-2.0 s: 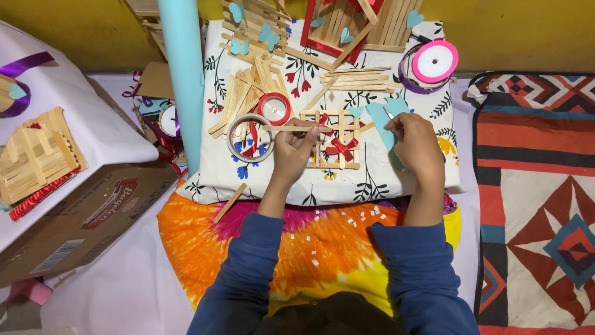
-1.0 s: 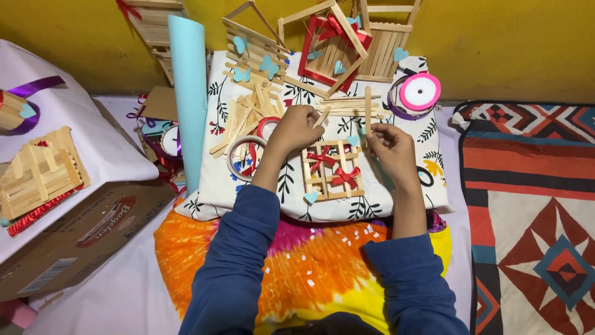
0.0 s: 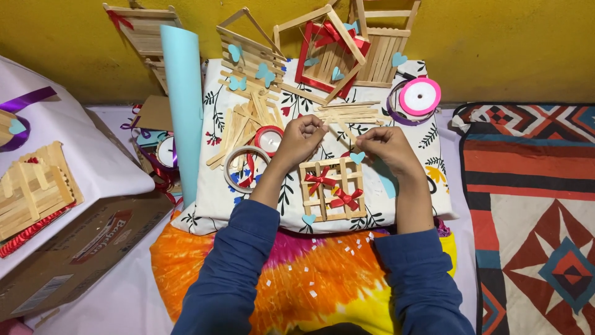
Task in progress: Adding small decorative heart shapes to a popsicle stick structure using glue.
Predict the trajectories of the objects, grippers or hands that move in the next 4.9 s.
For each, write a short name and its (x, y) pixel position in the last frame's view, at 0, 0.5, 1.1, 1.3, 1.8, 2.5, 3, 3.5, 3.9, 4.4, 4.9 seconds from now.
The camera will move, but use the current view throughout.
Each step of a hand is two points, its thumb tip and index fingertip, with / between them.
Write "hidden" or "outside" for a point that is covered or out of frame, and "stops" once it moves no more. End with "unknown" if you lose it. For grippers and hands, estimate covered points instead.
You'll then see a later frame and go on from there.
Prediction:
wooden popsicle stick: (345, 128) (338, 129) (338, 129) (341, 124) (354, 118) (345, 124) (339, 126) (336, 131) stops
right hand: (355, 145)/(354, 142) (350, 148)/(349, 143) (352, 144)/(351, 142) (351, 139)/(352, 137) (353, 133)/(353, 131) (350, 140)/(352, 134) (347, 140)/(348, 138) (348, 148)/(348, 145) stops

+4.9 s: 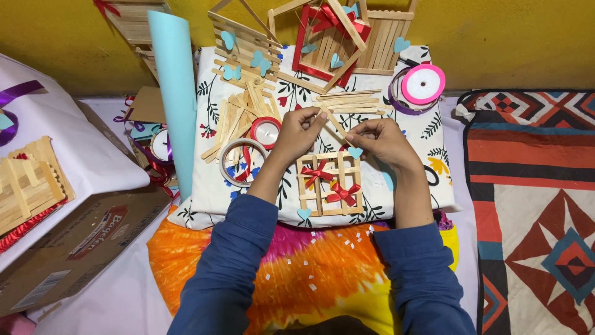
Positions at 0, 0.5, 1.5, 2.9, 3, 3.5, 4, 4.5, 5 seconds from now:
popsicle stick lattice with red bows and blue hearts: (329, 183) (329, 183) (334, 174) (339, 173) stops
left hand: (323, 115)/(329, 118) (322, 115)/(328, 117) (323, 106)/(325, 119) (315, 104)/(329, 108) stops
right hand: (346, 141)/(347, 136) (346, 141)/(348, 137) (357, 151)/(357, 119) (356, 146)/(355, 125) stops

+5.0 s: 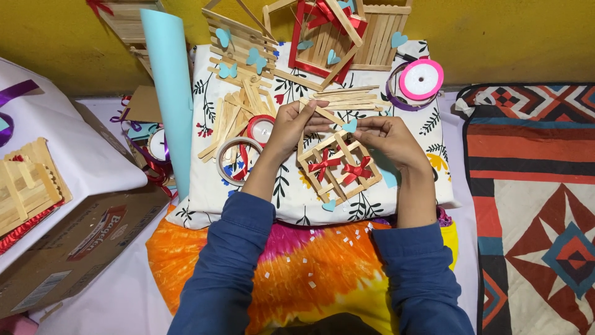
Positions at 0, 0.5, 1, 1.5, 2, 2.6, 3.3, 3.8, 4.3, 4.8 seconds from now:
popsicle stick lattice with red bows and blue hearts: (339, 167) (345, 138) (346, 138) (348, 143) (348, 144) (347, 148) (344, 180) (344, 180) (345, 181) (342, 147)
wooden popsicle stick: (301, 129) (328, 81) (329, 81) (331, 85) (331, 86) (335, 89) (311, 138) (309, 138) (309, 139) (327, 91)
wooden popsicle stick: (325, 113) (356, 77) (357, 76) (359, 79) (360, 81) (364, 86) (342, 124) (338, 124) (337, 126) (357, 90)
left hand: (313, 101)/(327, 104) (316, 109)/(320, 108) (318, 112)/(319, 109) (320, 116)/(321, 113) (317, 117)/(319, 117) (321, 118)/(318, 116) (319, 104)/(320, 111) (313, 106)/(311, 116) (314, 105)/(313, 116) (295, 90)/(322, 106)
right hand: (355, 138)/(353, 125) (374, 114)/(378, 100) (379, 113)/(379, 103) (380, 111)/(379, 102) (381, 115)/(381, 108) (382, 117)/(402, 100) (366, 146)/(363, 123) (363, 144)/(361, 118) (361, 145)/(359, 117) (376, 119)/(385, 93)

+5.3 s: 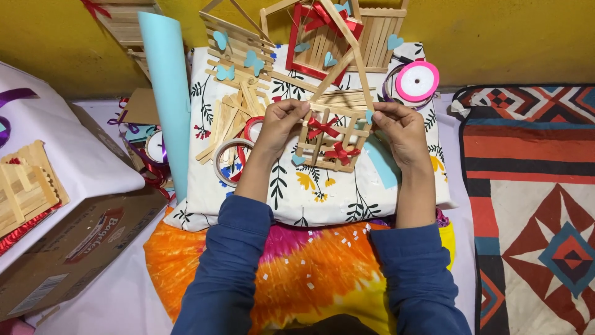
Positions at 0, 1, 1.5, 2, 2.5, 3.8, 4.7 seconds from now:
popsicle stick lattice with red bows and blue hearts: (333, 138) (342, 145) (341, 141) (342, 141) (343, 143) (336, 150) (326, 168)
wooden popsicle stick: (332, 75) (329, 87) (330, 80) (329, 83) (329, 84) (317, 94) (306, 121)
wooden popsicle stick: (363, 77) (361, 84) (362, 77) (360, 79) (360, 80) (345, 89) (327, 116)
left hand: (312, 104)/(314, 108) (317, 118)/(314, 119) (316, 112)/(316, 113) (315, 113)/(311, 116) (319, 114)/(314, 119) (288, 95)/(304, 84) (189, 202)/(196, 201)
right hand: (373, 115)/(375, 105) (372, 119)/(374, 111) (378, 114)/(378, 107) (379, 112)/(382, 104) (374, 110)/(379, 99) (361, 129)/(368, 129) (337, 146)/(339, 141)

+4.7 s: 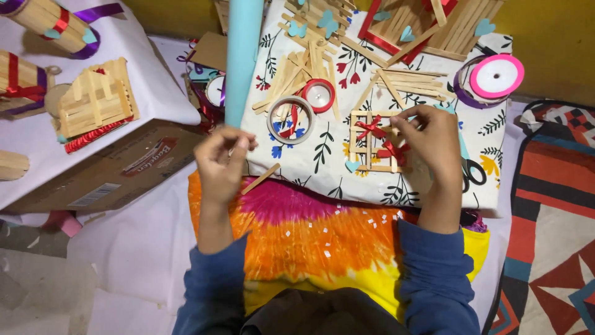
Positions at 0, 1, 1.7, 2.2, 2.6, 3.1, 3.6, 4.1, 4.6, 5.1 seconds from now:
white tape roll: (290, 120) (316, 111) (308, 127) stops
wooden popsicle stick: (260, 179) (266, 120) hidden hidden (251, 109) (249, 114) stops
left hand: (247, 137)/(252, 138) (273, 113)/(270, 115) (304, 134)/(296, 116) (298, 127)/(292, 122) (309, 143)/(302, 137) (326, 143)/(316, 154) (325, 145)/(313, 160) (320, 148)/(315, 160) (320, 148)/(314, 158) (317, 147)/(319, 156)
right hand: (393, 122)/(396, 118) (330, 134)/(330, 129) (324, 140)/(324, 136) (329, 144)/(317, 132) (327, 143)/(315, 133) (321, 130)/(324, 118) (323, 132)/(325, 131) (322, 135)/(323, 133) stops

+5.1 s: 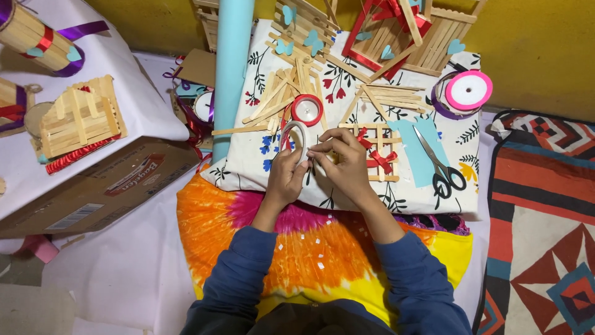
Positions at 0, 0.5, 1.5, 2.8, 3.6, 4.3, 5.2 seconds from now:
popsicle stick lattice with red bows and blue hearts: (371, 153) (371, 153) (377, 134) (362, 133) stops
wooden popsicle stick: (351, 105) (351, 105) (356, 79) stops
wooden popsicle stick: (376, 103) (376, 103) (389, 68) (380, 85) stops
wooden popsicle stick: (239, 130) (239, 130) (239, 130) (239, 130) (239, 130) (239, 130) (253, 137)
left hand: (307, 160)/(309, 169) (306, 160)/(306, 171) (299, 162)/(306, 169) (298, 161)/(306, 168) (301, 155)/(308, 167) (259, 147)/(259, 138) (264, 139)/(241, 115)
right hand: (309, 150)/(313, 148) (307, 151)/(311, 146) (404, 131)/(419, 105) (391, 129)/(396, 125) (312, 150)/(308, 141) (316, 148)/(324, 134) (279, 93)/(276, 90)

